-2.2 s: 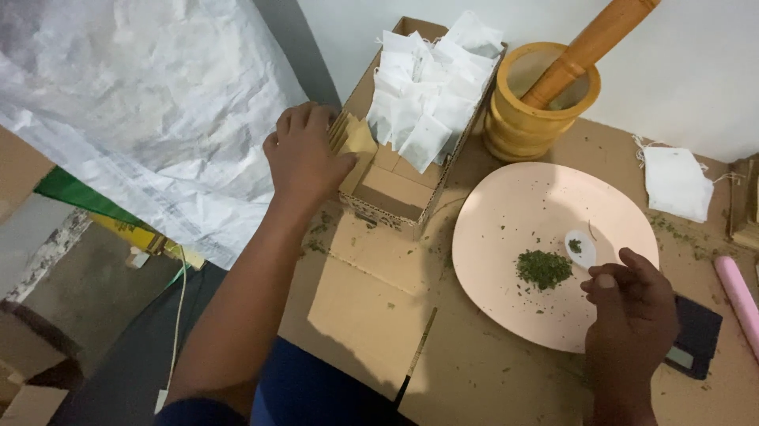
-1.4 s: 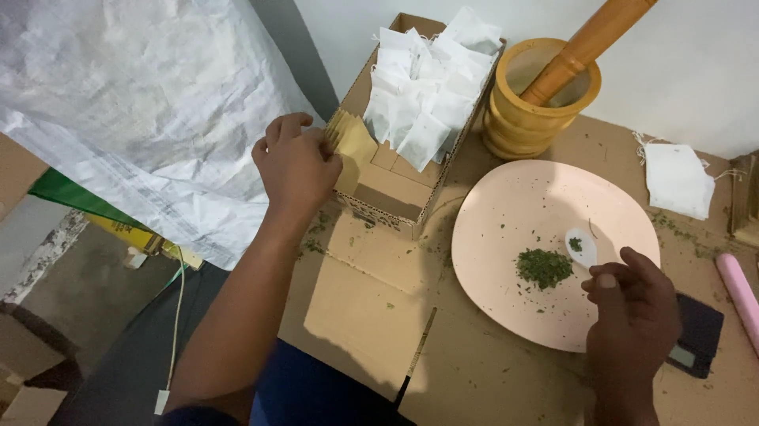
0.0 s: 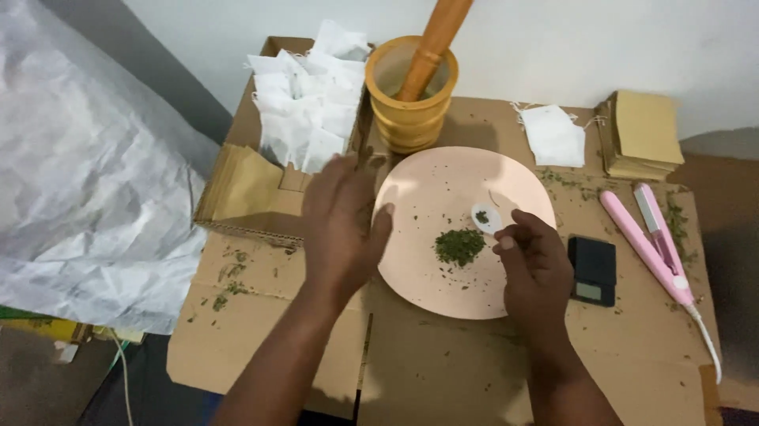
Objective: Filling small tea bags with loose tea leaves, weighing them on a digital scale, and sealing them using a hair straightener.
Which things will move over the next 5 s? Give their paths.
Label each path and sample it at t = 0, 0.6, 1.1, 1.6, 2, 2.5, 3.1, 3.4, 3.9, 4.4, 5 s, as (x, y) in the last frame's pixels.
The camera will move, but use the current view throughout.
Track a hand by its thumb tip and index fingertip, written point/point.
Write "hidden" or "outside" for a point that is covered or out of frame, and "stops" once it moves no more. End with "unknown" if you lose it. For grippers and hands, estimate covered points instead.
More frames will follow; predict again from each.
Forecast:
white filled tea bag: hidden hidden hidden hidden hidden (318, 133) (443, 230) (468, 231) (430, 212) (423, 206) (423, 208)
left hand: (388, 206)/(372, 171) (302, 118)/(293, 96) (307, 145)/(314, 124) (273, 125)/(298, 110) (310, 135)/(328, 132) (298, 127)/(303, 123) (445, 218)/(446, 203) (471, 236)/(464, 197) (441, 220)/(430, 207) (423, 213)/(420, 202) (423, 213)/(420, 205)
right hand: (508, 240)/(516, 213) (504, 238)/(512, 216) (503, 239)/(514, 220) (506, 239)/(514, 220) (510, 242)/(516, 222) (515, 243)/(523, 222) (479, 259)/(492, 224) (483, 253)/(492, 224) (538, 235)/(550, 217) (631, 277)/(621, 263) (627, 275)/(604, 256)

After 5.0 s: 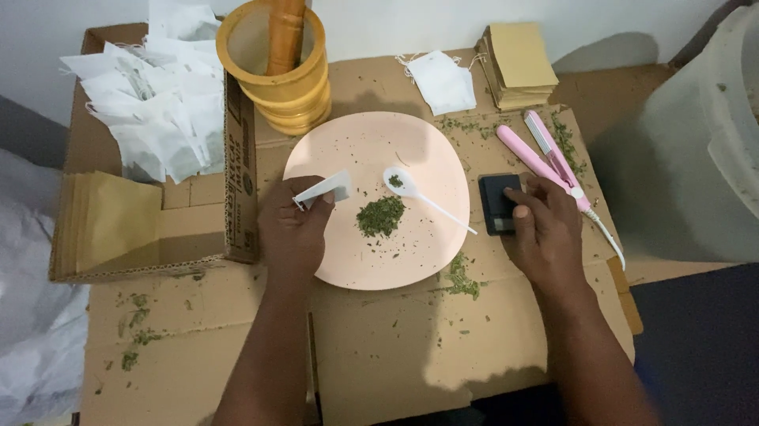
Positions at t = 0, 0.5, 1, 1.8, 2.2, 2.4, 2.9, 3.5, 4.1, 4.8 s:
right hand: (525, 201)/(505, 189) (529, 199)/(506, 187) (531, 199)/(507, 188) (530, 222)/(533, 187) (522, 219)/(526, 183) (527, 215)/(526, 184) (546, 207)/(545, 188) stops

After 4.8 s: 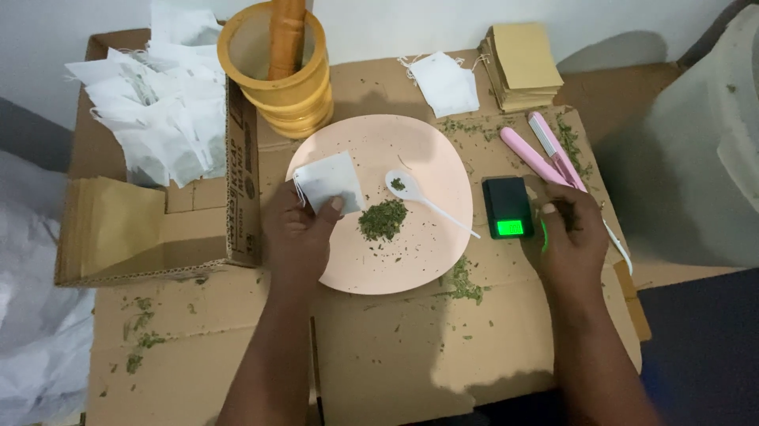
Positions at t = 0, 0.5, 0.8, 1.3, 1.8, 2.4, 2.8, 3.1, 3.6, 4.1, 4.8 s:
white filled tea bag: (330, 183) (336, 182) (348, 188) (368, 191) (535, 185) (512, 211) (486, 224) (491, 227) (481, 224) (503, 206) (518, 189)
left hand: (340, 195)/(326, 181) (351, 204)/(329, 185) (363, 210)/(345, 187) (362, 217)/(348, 193) (353, 207)/(351, 194) (409, 218)/(410, 197) (437, 220)/(441, 198) (458, 233)/(456, 214) (475, 244)/(444, 195) (400, 248)/(389, 222) (291, 294)/(286, 276)
right hand: (552, 208)/(553, 190) (518, 214)/(518, 195) (388, 220)/(392, 187) (392, 213)/(400, 181) (551, 211)/(556, 195) (531, 238)/(536, 213) (507, 247)/(510, 224) (505, 247)/(509, 226) (494, 248)/(498, 229) (515, 237)/(525, 212) (534, 207)/(534, 189)

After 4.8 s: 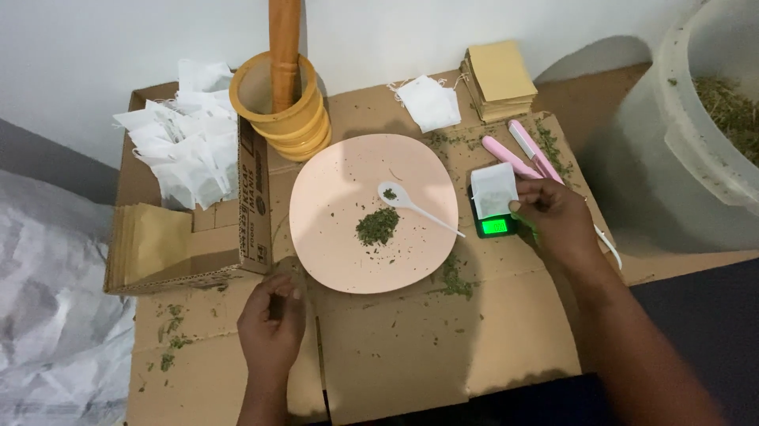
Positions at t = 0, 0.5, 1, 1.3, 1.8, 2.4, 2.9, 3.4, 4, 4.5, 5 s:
left hand: (295, 294)/(290, 279) (294, 294)/(291, 282) (292, 291)/(291, 278) (285, 267)/(289, 251) (292, 250)/(290, 239) (298, 255)/(298, 247) stops
right hand: (513, 205)/(511, 188) (525, 196)/(524, 194) (533, 201)/(528, 194) (531, 202)/(527, 194) (531, 202)/(528, 192) (533, 202)/(528, 193) (532, 202)/(528, 192) (527, 202)/(522, 192) (522, 199)/(520, 190) stops

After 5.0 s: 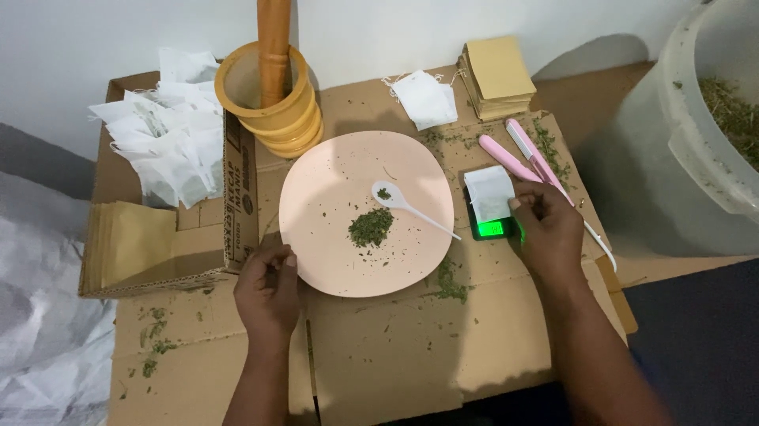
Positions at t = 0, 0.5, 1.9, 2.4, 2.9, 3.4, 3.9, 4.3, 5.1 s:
white filled tea bag: (490, 193) (457, 185) (317, 198) (326, 200) (348, 205) (340, 203) (350, 202) stops
white plastic spoon: (415, 211) (415, 211) (407, 206) (402, 193) (385, 188) (388, 185) (386, 190) stops
left hand: (289, 258)/(289, 249) (338, 244)/(334, 222) (302, 193)/(304, 199) (311, 199)/(314, 201) (318, 217)/(331, 204) (318, 220)/(316, 174) (330, 215)/(322, 176) stops
right hand: (516, 200)/(515, 188) (476, 211)/(478, 196) (418, 212)/(419, 205) (415, 201)/(417, 196) (408, 184)/(398, 180) (409, 181)/(403, 173) (405, 186)/(396, 183) (398, 190)/(397, 181) (400, 192)/(393, 183)

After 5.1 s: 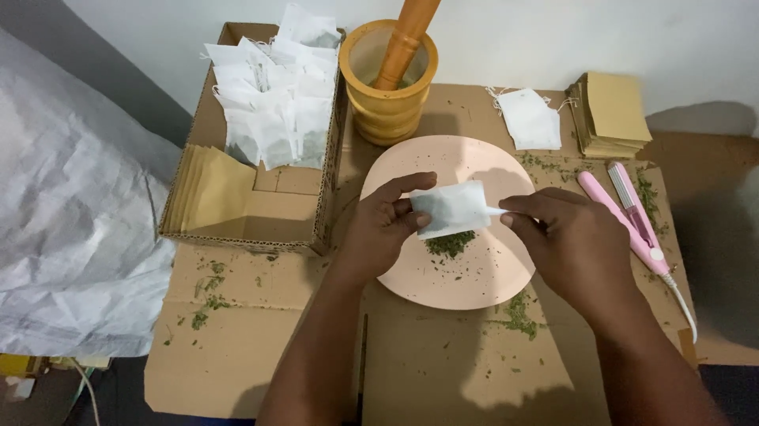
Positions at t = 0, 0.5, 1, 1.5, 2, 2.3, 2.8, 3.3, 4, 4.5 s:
white filled tea bag: (449, 209) (450, 208) (447, 208) (444, 208) (444, 208) (442, 205) (429, 186) (420, 180) (451, 196) (454, 200)
white plastic spoon: (495, 211) (496, 211) (497, 209) (502, 208) (505, 209) (509, 207) (526, 199) (489, 217) hidden hidden
left hand: (423, 217)/(429, 181) (423, 216)/(428, 180) (421, 217)/(428, 184) (419, 215)/(428, 190) (419, 214)/(427, 189) (416, 212)/(422, 189) (407, 202)/(402, 167) (411, 199)/(409, 167) (443, 214)/(449, 185) (450, 228)/(460, 196)
right hand: (510, 215)/(503, 204) (508, 216)/(504, 203) (514, 215)/(509, 202) (517, 213)/(514, 199) (520, 216)/(515, 204) (525, 213)/(518, 203) (540, 208)/(538, 193) (501, 226)/(501, 218) (487, 202)/(476, 199) (480, 204)/(469, 199)

